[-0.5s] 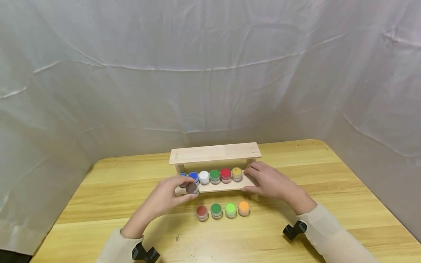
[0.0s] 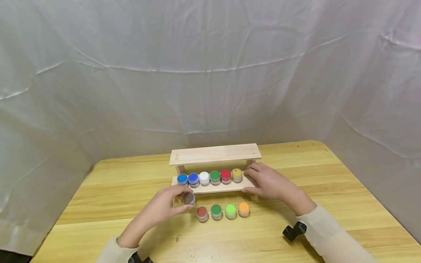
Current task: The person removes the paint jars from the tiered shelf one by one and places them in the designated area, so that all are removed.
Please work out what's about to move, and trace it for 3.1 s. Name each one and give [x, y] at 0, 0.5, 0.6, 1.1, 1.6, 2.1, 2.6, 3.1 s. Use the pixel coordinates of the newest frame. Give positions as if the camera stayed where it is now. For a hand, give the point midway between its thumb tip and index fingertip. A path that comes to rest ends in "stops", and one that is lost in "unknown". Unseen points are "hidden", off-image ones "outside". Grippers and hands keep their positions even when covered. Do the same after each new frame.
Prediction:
dark brown paint jar: [189, 199] [187, 207] [187, 208] [187, 210] stops
left hand: [194, 200] [192, 207] [192, 208] [191, 211] [191, 212] [189, 200] [187, 182] [188, 177]

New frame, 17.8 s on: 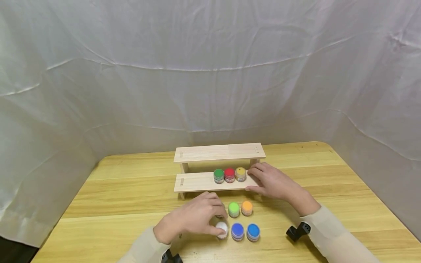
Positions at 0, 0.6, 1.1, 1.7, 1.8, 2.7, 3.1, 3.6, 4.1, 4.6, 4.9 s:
green paint jar: [219, 176] [219, 176] [219, 176] [218, 175] [217, 176] [208, 195] [205, 205] [204, 218] [206, 229] stops
left hand: [227, 226] [225, 193] [224, 174] [223, 174] [222, 175] [213, 193] [210, 205] [210, 219] [211, 229] stops

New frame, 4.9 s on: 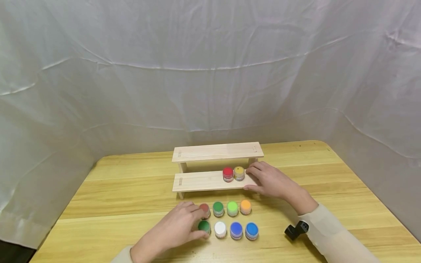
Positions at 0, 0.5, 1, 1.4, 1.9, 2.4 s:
left hand: [209, 226] [216, 208] [225, 183] [231, 173] [232, 174] unknown

